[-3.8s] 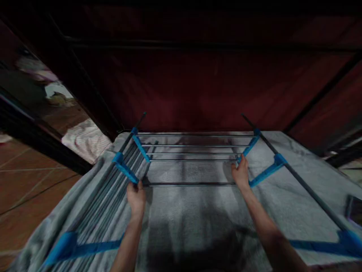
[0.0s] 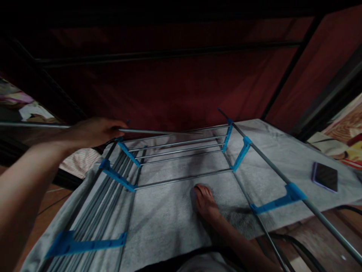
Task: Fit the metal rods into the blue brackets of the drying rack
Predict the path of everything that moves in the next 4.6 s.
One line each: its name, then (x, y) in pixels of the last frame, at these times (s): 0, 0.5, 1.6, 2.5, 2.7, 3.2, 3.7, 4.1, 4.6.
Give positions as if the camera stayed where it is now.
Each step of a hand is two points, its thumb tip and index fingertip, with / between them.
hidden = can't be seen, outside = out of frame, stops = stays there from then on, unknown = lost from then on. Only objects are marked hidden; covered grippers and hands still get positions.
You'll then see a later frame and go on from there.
gray metal rod: (116, 130) (155, 153) (174, 196) (182, 193) (182, 193) (179, 193) stops
left hand: (123, 131)/(123, 132) (171, 156)/(179, 154) (175, 202)/(183, 193) (172, 199)/(176, 193) (162, 201)/(165, 195) (156, 202)/(156, 196) (156, 199)/(155, 194) (151, 196)/(147, 202) (147, 199)/(146, 200)

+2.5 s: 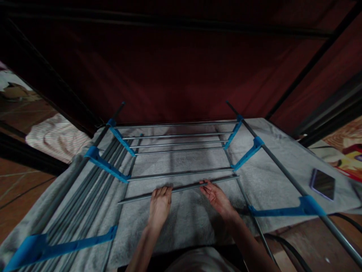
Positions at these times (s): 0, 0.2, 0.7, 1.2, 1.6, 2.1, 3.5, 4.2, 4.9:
left hand: (168, 195)/(172, 188) (156, 196)/(160, 189) (150, 197)/(151, 190) (150, 193)/(149, 187) (145, 190)/(141, 195) (140, 192)/(139, 193) (134, 192)/(138, 189) (132, 194)/(134, 191) (125, 196)/(133, 192)

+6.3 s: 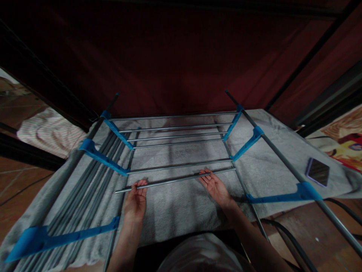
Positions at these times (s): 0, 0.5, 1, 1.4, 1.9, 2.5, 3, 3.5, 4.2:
gray metal rod: (176, 181) (175, 180) (176, 180) (176, 180) (179, 179) (170, 179) (173, 179) (176, 175) (173, 172)
left hand: (136, 187)/(137, 185) (136, 186)/(137, 185) (136, 186)/(137, 184) (136, 186)/(137, 185) (138, 187)/(136, 190) (153, 193)/(150, 193) (164, 189)/(163, 181) (166, 184)/(168, 178) (165, 179)/(166, 172)
right hand: (210, 173)/(208, 171) (210, 173)/(208, 171) (210, 174)/(208, 171) (210, 174)/(208, 172) (209, 173)/(210, 177) (210, 171)/(210, 174) (207, 167)/(208, 169) (209, 165)/(210, 166) (213, 164)/(213, 165)

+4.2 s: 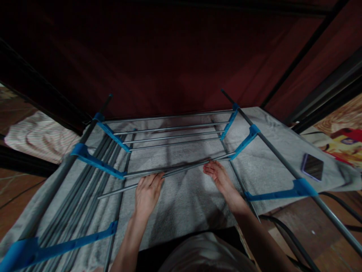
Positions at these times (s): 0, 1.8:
gray metal rod: (171, 174) (173, 167)
left hand: (163, 181)/(164, 174) (161, 172)/(164, 167)
right hand: (211, 163)/(211, 164) (231, 161)/(240, 150)

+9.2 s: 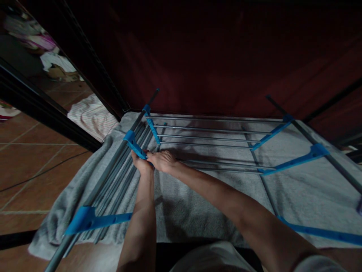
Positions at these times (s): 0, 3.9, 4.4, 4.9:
left hand: (132, 150)/(141, 154) (150, 155)/(147, 157) (150, 154)/(147, 155) (151, 158)/(146, 155)

